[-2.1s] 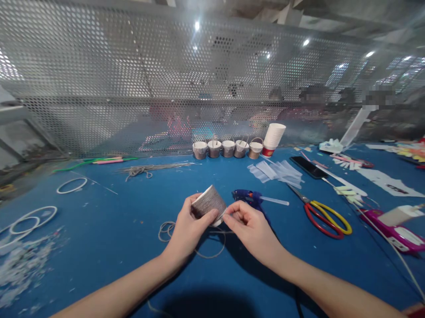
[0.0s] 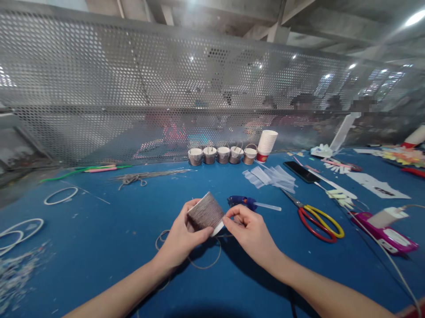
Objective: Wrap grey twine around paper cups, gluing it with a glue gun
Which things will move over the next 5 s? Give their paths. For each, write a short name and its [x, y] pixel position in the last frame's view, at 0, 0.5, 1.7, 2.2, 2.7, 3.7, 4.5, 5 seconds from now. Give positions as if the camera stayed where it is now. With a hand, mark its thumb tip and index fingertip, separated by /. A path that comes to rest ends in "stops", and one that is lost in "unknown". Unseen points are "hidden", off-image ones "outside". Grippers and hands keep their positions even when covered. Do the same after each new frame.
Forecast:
twine-wrapped paper cup: [207, 214] [205, 216] [205, 216] [204, 214] [205, 216] [192, 202] [197, 204] [202, 206]
blue hot glue gun: [242, 203] [242, 203] [242, 203] [242, 203] [242, 203] [242, 203] [251, 210] [250, 222]
left hand: [214, 227]/[204, 204] [206, 220]/[203, 204] [204, 223]/[197, 213] [204, 222]/[198, 202] [207, 220]/[199, 200] [199, 208]/[189, 195] [206, 216]/[192, 194] [210, 219]/[195, 195]
right hand: [225, 219]/[228, 226] [223, 220]/[226, 227] [224, 224]/[225, 231] [217, 228]/[224, 231] [220, 229]/[222, 234] unknown

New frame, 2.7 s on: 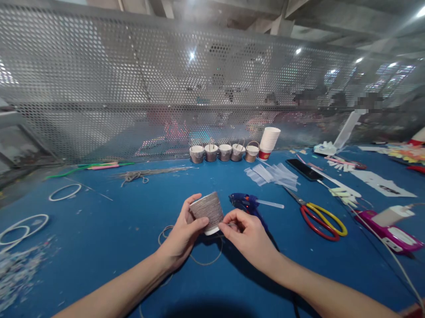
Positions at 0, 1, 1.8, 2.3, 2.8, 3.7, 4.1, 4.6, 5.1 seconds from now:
twine-wrapped paper cup: [207, 213] [194, 199] [199, 201] [204, 203] stops
blue hot glue gun: [245, 202] [245, 202] [254, 207] [253, 220] [253, 224] [253, 227] [253, 228] [255, 229] [256, 226]
left hand: [209, 217]/[201, 197] [201, 205]/[191, 192] [208, 213]/[193, 191] [212, 216]/[196, 193] [213, 216]/[197, 193] [213, 216]/[197, 193] [214, 216]/[198, 193] [213, 217]/[197, 193] [213, 219]/[198, 193]

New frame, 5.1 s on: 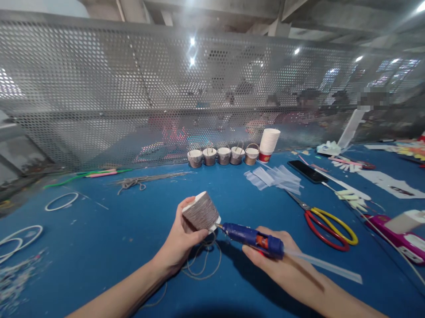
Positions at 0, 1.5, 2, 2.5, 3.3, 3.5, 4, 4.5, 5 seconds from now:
twine-wrapped paper cup: [201, 213] [199, 214] [196, 210] [201, 216] [204, 220] [204, 221] [205, 222] stops
blue hot glue gun: [254, 239] [257, 210] [248, 214] stops
grey twine strand: [203, 259] [203, 259] [203, 259] [201, 266] [205, 263] [205, 263] [204, 264] stops
left hand: [209, 230]/[194, 200] [198, 232]/[195, 197] [202, 224]/[190, 197] [212, 234]/[191, 202] [213, 239]/[198, 208] [211, 240]/[198, 206] [209, 243]/[199, 201] [210, 241]/[200, 204] [214, 245]/[201, 207]
right hand: [246, 245]/[259, 258] [250, 213]/[253, 232] [261, 224]/[272, 226] [210, 249]/[214, 235] [221, 235]/[225, 241] [221, 234]/[225, 240] [222, 235]/[227, 239] [220, 240]/[224, 246] [221, 241]/[226, 245]

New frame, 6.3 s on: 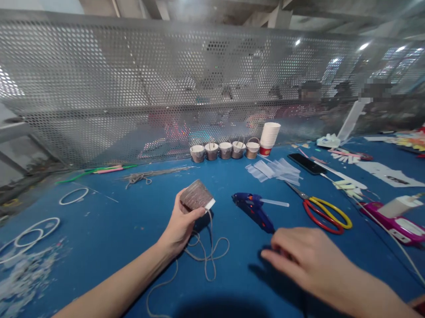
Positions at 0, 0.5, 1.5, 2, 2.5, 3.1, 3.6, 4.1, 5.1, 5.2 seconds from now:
twine-wrapped paper cup: [197, 198] [200, 200] [204, 201] [204, 202] [204, 203] [205, 204] [206, 204] [204, 203] [201, 200] [200, 199]
blue hot glue gun: [250, 203] [249, 201] [249, 225] [253, 223] [256, 218] [256, 219] [253, 224] [258, 214] [249, 197] [248, 196]
left hand: [205, 207]/[191, 189] [208, 211]/[195, 191] [214, 214]/[198, 192] [211, 216]/[198, 190] [209, 217]/[199, 191] [207, 219]/[201, 190] [209, 219]/[201, 191] [208, 217]/[200, 190] [206, 212]/[198, 189] [206, 211]/[196, 188]
right hand: [264, 253]/[280, 264] [245, 208]/[247, 215] [243, 232]/[251, 241] [245, 229]/[256, 241] [249, 225]/[257, 237] [248, 227]/[259, 243] [246, 233]/[256, 247] [249, 223]/[258, 240] [244, 198]/[247, 207] [244, 198]/[245, 203]

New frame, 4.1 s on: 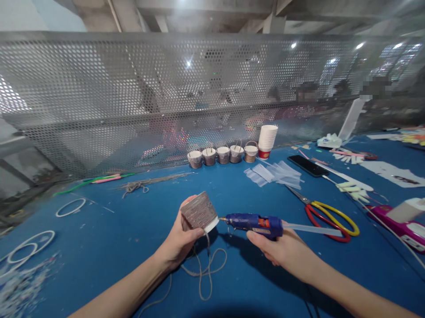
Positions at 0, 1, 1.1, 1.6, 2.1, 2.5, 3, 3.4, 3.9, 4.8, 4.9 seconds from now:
twine-wrapped paper cup: [200, 213] [197, 209] [196, 208] [200, 212] [202, 216] [206, 219] stops
blue hot glue gun: [256, 224] [248, 204] [247, 203] [249, 206] stops
grey twine strand: [205, 269] [205, 269] [205, 269] [205, 269] [210, 260] stops
left hand: [204, 229]/[197, 199] [201, 223]/[195, 197] [201, 221]/[192, 196] [209, 229]/[192, 199] [212, 232]/[196, 203] [214, 236]/[201, 206] [213, 238]/[203, 207] [210, 238]/[200, 202] [211, 241]/[201, 204] stops
right hand: [246, 234]/[256, 252] [242, 205]/[246, 214] [243, 205]/[245, 210] [219, 255]/[223, 235] [221, 238]/[224, 245] [225, 232]/[227, 240] stops

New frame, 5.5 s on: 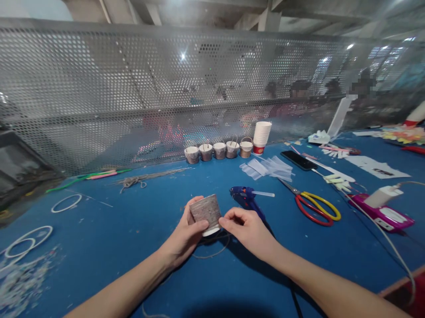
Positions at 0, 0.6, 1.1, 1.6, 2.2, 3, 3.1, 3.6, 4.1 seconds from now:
twine-wrapped paper cup: [206, 215] [207, 214] [207, 214] [207, 213] [197, 203] [199, 203] stops
blue hot glue gun: [244, 195] [244, 195] [244, 195] [244, 195] [244, 195] [248, 194] [250, 202] [245, 224] [246, 223]
left hand: [209, 221]/[203, 200] [211, 222]/[202, 199] [213, 225]/[201, 199] [213, 223]/[202, 201] [205, 213]/[194, 196] [208, 214]/[194, 196] [208, 214]/[193, 196] [209, 216]/[194, 197] [209, 219]/[195, 197]
right hand: [220, 222]/[225, 232] [223, 226]/[224, 230] [223, 226]/[224, 229] [224, 218]/[225, 225] [231, 301]/[217, 290] [246, 204]/[243, 207] [245, 209]/[244, 213] [239, 232]/[246, 240] [241, 231]/[250, 240]

